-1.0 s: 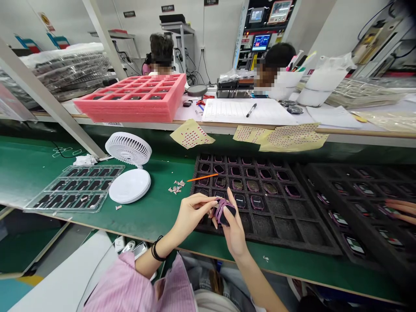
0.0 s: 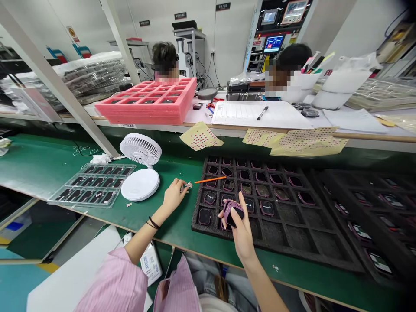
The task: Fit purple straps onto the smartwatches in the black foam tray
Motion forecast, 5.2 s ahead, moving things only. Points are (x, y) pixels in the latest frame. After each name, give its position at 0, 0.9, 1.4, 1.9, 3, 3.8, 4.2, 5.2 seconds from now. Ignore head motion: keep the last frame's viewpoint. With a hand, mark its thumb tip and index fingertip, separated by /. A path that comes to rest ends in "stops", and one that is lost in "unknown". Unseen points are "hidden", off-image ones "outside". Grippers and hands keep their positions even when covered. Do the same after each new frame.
stack of purple smartwatches: (231, 213) (237, 213) (237, 215) (243, 215) (233, 224) (259, 209) (261, 211) (263, 214)
left hand: (187, 187)/(186, 186) (231, 207)/(227, 207) (233, 211)/(236, 207) (236, 225)/(236, 207) (237, 233)/(242, 213) (243, 207)/(250, 201) unknown
right hand: (233, 208)/(241, 193) (238, 208)/(245, 192) (237, 211)/(247, 194) (243, 212)/(255, 196) (230, 228)/(224, 213) (252, 213)/(251, 200) (252, 214)/(252, 201) (255, 216)/(255, 204)

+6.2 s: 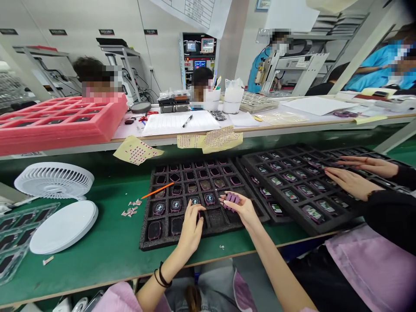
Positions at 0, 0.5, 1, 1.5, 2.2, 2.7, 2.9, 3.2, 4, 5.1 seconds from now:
stack of purple smartwatches: (231, 200) (226, 208) (230, 189) hidden hidden hidden hidden hidden hidden hidden
small stack of purple smartwatches: hidden hidden hidden hidden (178, 227) (155, 231) (156, 234) (156, 235) (167, 221) (175, 214)
left hand: (200, 219)/(206, 213) (226, 219)/(232, 198) (231, 203)/(231, 186) (221, 229)/(223, 212) (179, 234)/(183, 219) (152, 240)/(160, 225) (150, 242)/(159, 229) (156, 239)/(163, 224) (139, 202)/(137, 205) (167, 217)/(175, 210)
right hand: (226, 203)/(226, 193) (224, 207)/(219, 200) (237, 184)/(234, 184) (227, 195)/(225, 184) (209, 222)/(200, 208) (206, 228)/(201, 209) (202, 229)/(196, 212) (171, 229)/(168, 213) (167, 213)/(165, 204) (179, 212)/(180, 196)

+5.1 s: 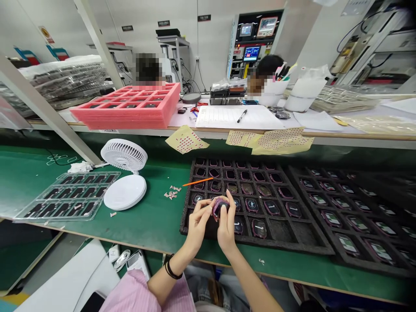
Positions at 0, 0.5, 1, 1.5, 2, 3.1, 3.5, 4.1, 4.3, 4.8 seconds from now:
small stack of purple smartwatches: (220, 209) (216, 208) (217, 208) (217, 209) (222, 209) (219, 215) (221, 224) (222, 227) (237, 217) (277, 205)
purple smartwatch: hidden hidden hidden hidden hidden hidden hidden hidden (214, 221) (201, 212)
left hand: (212, 209)/(219, 204) (172, 197)/(174, 195) (175, 196)/(177, 197) (210, 205)/(212, 202) (213, 210)/(216, 197) (211, 217)/(221, 204) (222, 231)/(227, 212) (219, 231)/(229, 213) (220, 230)/(222, 203) (211, 210)/(214, 200)
right hand: (224, 207)/(226, 192) (219, 205)/(225, 189) (221, 203)/(225, 188) (221, 206)/(226, 190) (225, 207)/(234, 191) (213, 213)/(227, 190) (219, 230)/(209, 214) (217, 235)/(214, 217) (233, 223)/(229, 207) (275, 207)/(272, 198)

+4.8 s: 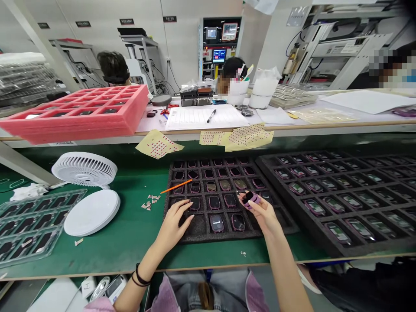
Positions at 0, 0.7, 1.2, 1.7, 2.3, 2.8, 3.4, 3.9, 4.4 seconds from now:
small stack of purple smartwatches: (250, 199) (251, 200) (250, 198) (251, 198) (215, 217) (200, 227) (197, 229) (197, 221) (194, 228)
purple smartwatch: (180, 220) (183, 217) (183, 215) (183, 215) hidden hidden hidden (173, 227) (175, 230)
left hand: (191, 216)/(193, 205) (188, 216)/(189, 205) (189, 215)/(189, 204) (188, 214)/(189, 204) (204, 234)/(209, 215) (191, 232)/(203, 222) (190, 235)/(200, 224) (177, 235)/(185, 222) (180, 187)/(182, 183)
right hand: (248, 202)/(246, 193) (249, 201)/(246, 192) (249, 200)/(246, 192) (249, 200)/(246, 192) (212, 229)/(209, 211) (194, 241)/(192, 222) (193, 242)/(191, 225) (196, 217)/(191, 215) (193, 217)/(191, 208)

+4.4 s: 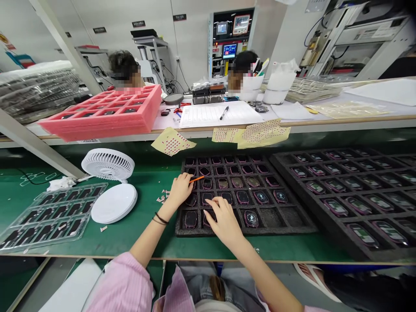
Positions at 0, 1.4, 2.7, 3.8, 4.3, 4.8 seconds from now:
orange pry stick: (196, 179) (197, 199) (157, 190) (190, 199) (197, 200) (198, 201)
purple smartwatch: (191, 199) (202, 195) (203, 184) hidden hidden hidden
left hand: (193, 182)/(194, 178) (196, 200)/(197, 210) (168, 189)/(165, 198) (190, 200)/(192, 211) (198, 202)/(200, 215) (198, 203)/(200, 215)
right hand: (206, 210)/(204, 202) (200, 185)/(202, 191) (198, 183)/(198, 181) (199, 187)/(197, 186) (200, 186)/(201, 190) (199, 187)/(199, 189)

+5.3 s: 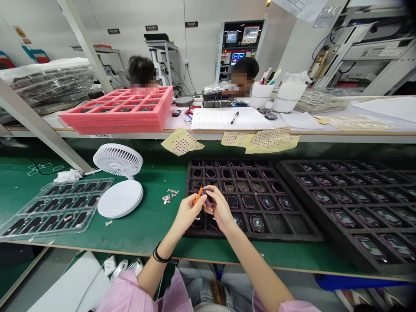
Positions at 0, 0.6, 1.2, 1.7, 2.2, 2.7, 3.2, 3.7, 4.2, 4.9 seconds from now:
orange pry stick: (198, 195) (168, 195) (203, 201) (217, 202) (218, 201) (185, 193) (176, 191) (231, 201) (231, 203) (210, 195)
purple smartwatch: (248, 202) (248, 202) (248, 202) (248, 202) (248, 202) (248, 202) (249, 202) (238, 198) (237, 202) (222, 203)
left hand: (207, 195)/(202, 205) (173, 195)/(170, 204) (201, 200)/(204, 205) (219, 202)/(219, 212) (218, 200)/(216, 211) (193, 192)/(187, 202) (178, 193)/(177, 195) (229, 201)/(229, 213) (232, 203)/(231, 216) (218, 197)/(211, 205)
right hand: (206, 191)/(205, 191) (217, 196)/(217, 193) (223, 194)/(227, 193) (221, 189)/(222, 193) (221, 190)/(222, 200) (229, 190)/(231, 189) (246, 198)/(251, 201) (236, 189)/(236, 190) (232, 190)/(235, 199) (236, 189)/(237, 191)

